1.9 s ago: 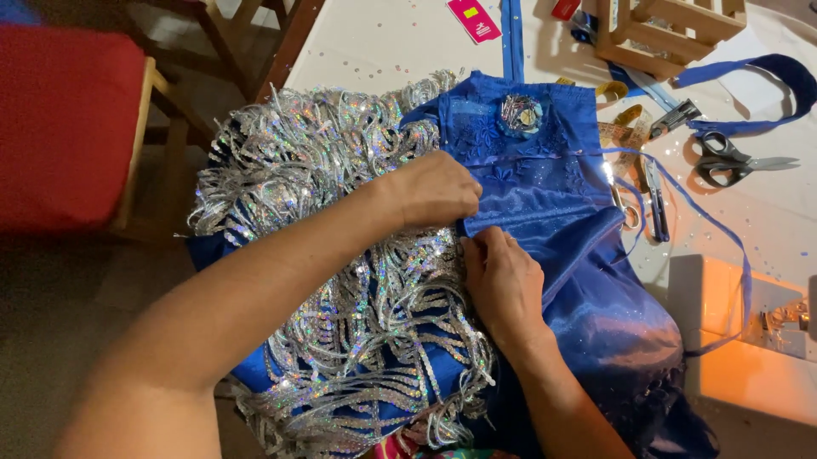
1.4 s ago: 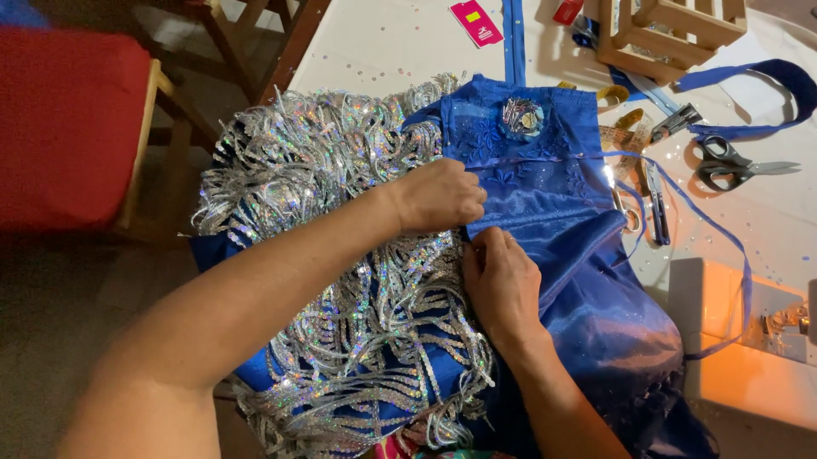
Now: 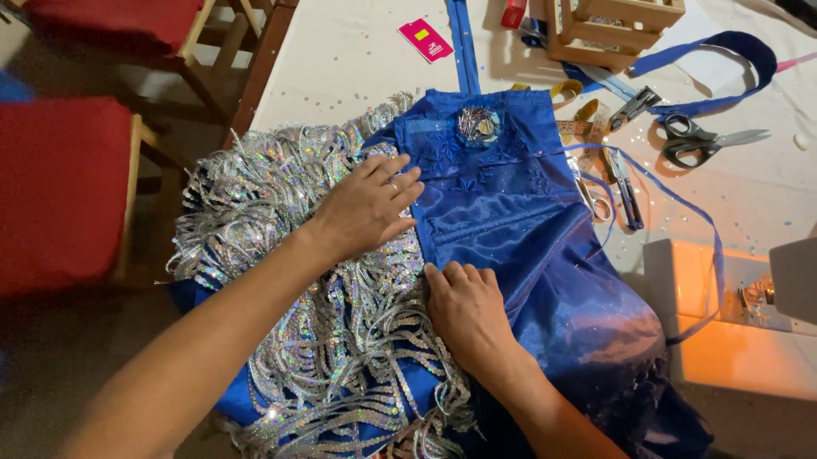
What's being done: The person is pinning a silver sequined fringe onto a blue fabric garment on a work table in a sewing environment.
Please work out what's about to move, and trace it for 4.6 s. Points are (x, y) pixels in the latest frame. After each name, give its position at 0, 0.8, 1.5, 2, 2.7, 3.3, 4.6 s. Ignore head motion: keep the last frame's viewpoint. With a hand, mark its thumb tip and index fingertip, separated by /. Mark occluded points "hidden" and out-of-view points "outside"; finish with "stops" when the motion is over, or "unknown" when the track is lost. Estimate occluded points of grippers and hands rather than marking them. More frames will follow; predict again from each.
left hand: (420, 221)/(420, 186) (427, 280)/(432, 258) (428, 282)/(420, 259) (421, 281)/(417, 259) (422, 280)/(418, 259) (423, 280)/(421, 259) (420, 277)/(407, 262)
right hand: (432, 286)/(427, 270) (435, 297)/(433, 291) (550, 126)/(553, 125) (483, 115)/(472, 126) (470, 118)/(478, 107) (458, 88)/(463, 78) (441, 251)/(440, 249)

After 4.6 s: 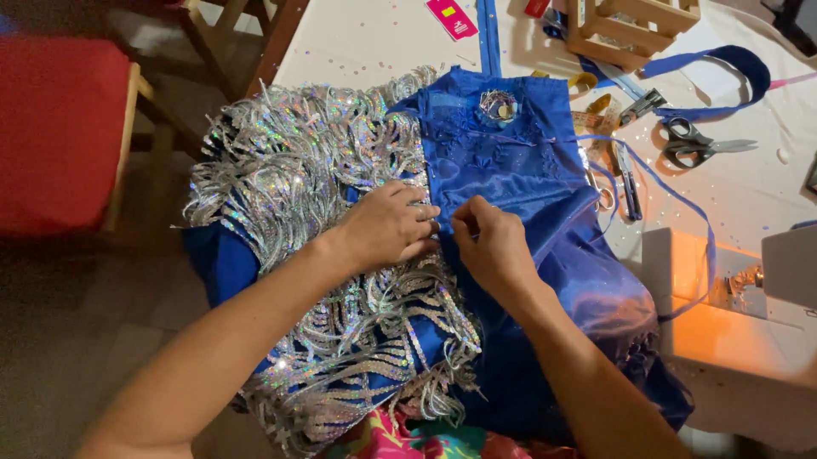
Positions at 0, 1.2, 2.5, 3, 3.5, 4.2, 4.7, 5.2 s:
left hand: (436, 245)/(423, 230) (432, 165)/(440, 141) (456, 186)/(424, 145) (453, 208)/(425, 167) (451, 198)/(424, 167) (438, 200)/(419, 182) (433, 193)/(422, 172) (436, 205)/(422, 182)
right hand: (460, 220)/(459, 218) (445, 237)/(447, 238) (449, 234)/(444, 235) (448, 236)/(443, 231) (453, 239)/(453, 236) (450, 239)/(455, 237) (453, 229)/(457, 234) (445, 236)/(454, 236)

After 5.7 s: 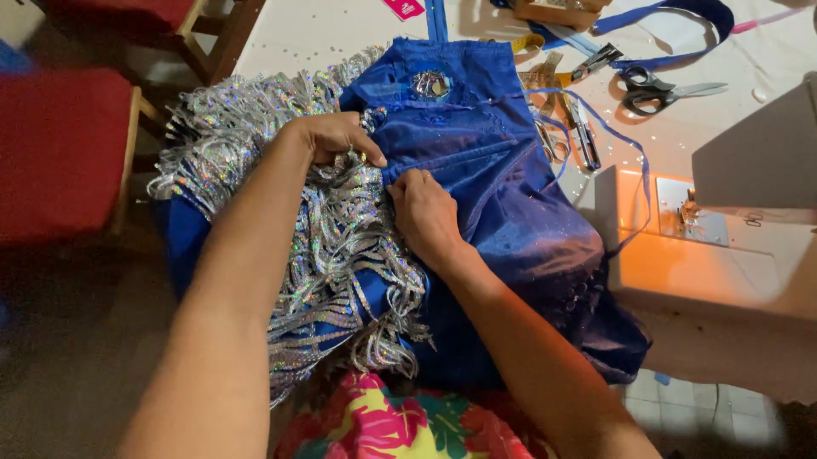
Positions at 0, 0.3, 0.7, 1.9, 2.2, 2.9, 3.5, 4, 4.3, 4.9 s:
blue satin garment with silver sequin fringe: (389, 210) (394, 211) (384, 207) (400, 210) (403, 213) (409, 216) (366, 200) (306, 68) (333, 118) (347, 167)
round blue pin container: (430, 85) (430, 85) (427, 76) (551, 96) (591, 103) stops
left hand: (379, 165)/(369, 143) (385, 165)/(378, 143) (374, 150)/(357, 103) (274, 385)/(268, 358) unknown
right hand: (392, 188)/(403, 190) (393, 192)/(403, 194) (412, 95)/(433, 48) (436, 59)/(414, 37) (402, 101)/(402, 64) (436, 80)/(451, 61) outside outside (546, 153)/(564, 196) (499, 235)/(514, 251)

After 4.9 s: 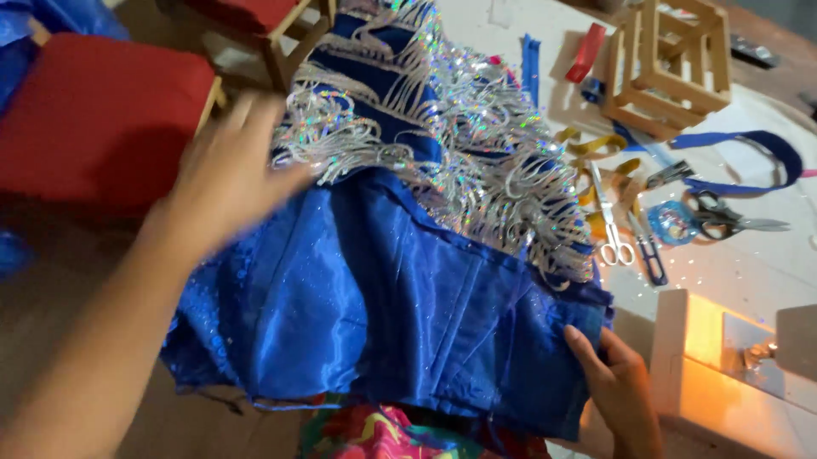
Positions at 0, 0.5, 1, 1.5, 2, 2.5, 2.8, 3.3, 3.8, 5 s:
blue satin garment with silver sequin fringe: (428, 223) (431, 229) (419, 258) (424, 263) (417, 251) (400, 246) (405, 247) (408, 247) (404, 247) (422, 251)
left hand: (325, 158)/(284, 104) (210, 267)/(197, 278) (191, 322)/(181, 333) (378, 325)/(367, 271) (337, 248)/(336, 250) (335, 244)/(324, 227) (332, 222)/(328, 208) (262, 200)/(270, 185) (294, 233)/(311, 218) (356, 265)/(347, 247)
right hand: (568, 332)/(580, 352) (622, 318)/(631, 344) (585, 362)/(602, 374) (599, 368)/(623, 393) (420, 242)/(395, 227) (376, 215)/(379, 209) (378, 172)/(392, 151) (397, 235)/(411, 238) (403, 246)/(398, 234) (448, 202)/(444, 181)

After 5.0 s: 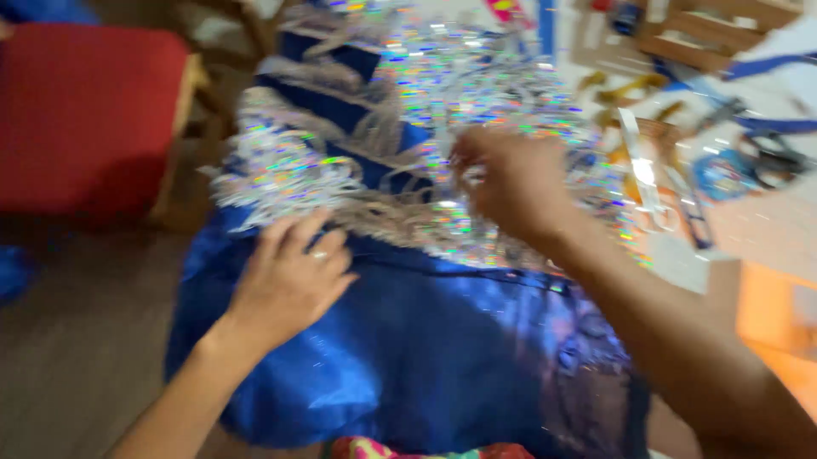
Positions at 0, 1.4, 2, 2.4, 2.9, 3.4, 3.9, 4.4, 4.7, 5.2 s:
blue satin garment with silver sequin fringe: (428, 255) (413, 270) stops
dark-handled thread snips: (692, 210) hidden (469, 346) (412, 385) (402, 387) (396, 386) (391, 388) stops
left hand: (356, 273)/(344, 252) (248, 205)/(260, 151) (354, 354)/(328, 277) outside/(394, 383) outside/(390, 383) outside/(385, 385) outside/(378, 385) outside/(381, 390) outside/(379, 393) outside/(378, 394)
right hand: (455, 189)/(449, 164) (703, 150)/(712, 152) (453, 360)/(458, 358) (429, 397)/(404, 405) (404, 406)/(395, 403) (398, 407)/(393, 406) (392, 411)/(390, 411) (387, 405)/(390, 400) (385, 408)/(388, 399) (387, 405)/(388, 410)

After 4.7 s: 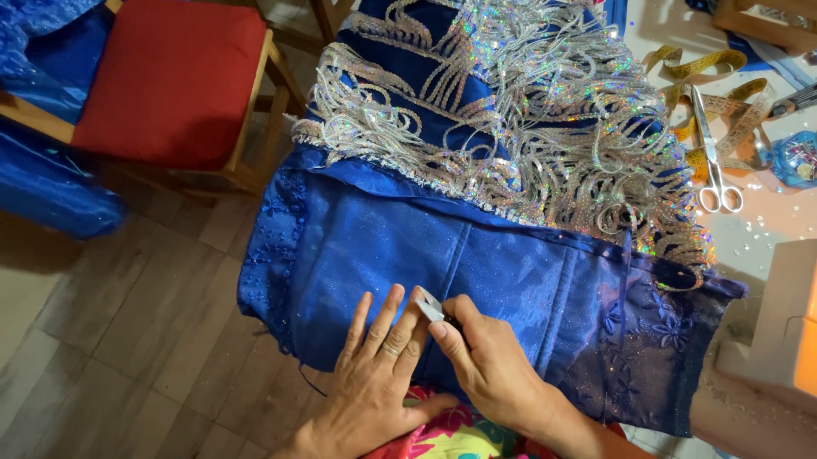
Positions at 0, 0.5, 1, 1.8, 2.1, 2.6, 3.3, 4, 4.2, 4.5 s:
dark-handled thread snips: (438, 312) (438, 312) (438, 311) (449, 308) (448, 307) (448, 307) (454, 304) (454, 304) (457, 309) (462, 304)
left hand: (459, 397)/(432, 313) (461, 400)/(431, 314) (460, 400)/(429, 312) (452, 385)/(434, 303) (450, 384)/(434, 301) (447, 380)/(432, 300) (427, 370)/(433, 296) (412, 366)/(427, 301) (406, 364)/(426, 303) (388, 348)/(425, 300)
right hand: (436, 328)/(437, 327) (439, 324)/(436, 334) (438, 320)/(444, 338) (448, 324)/(450, 319) (447, 323)/(450, 317) (448, 317)/(456, 329) (454, 320)/(457, 321) (455, 314)/(469, 328) (461, 317)/(471, 336) (464, 317)/(470, 322)

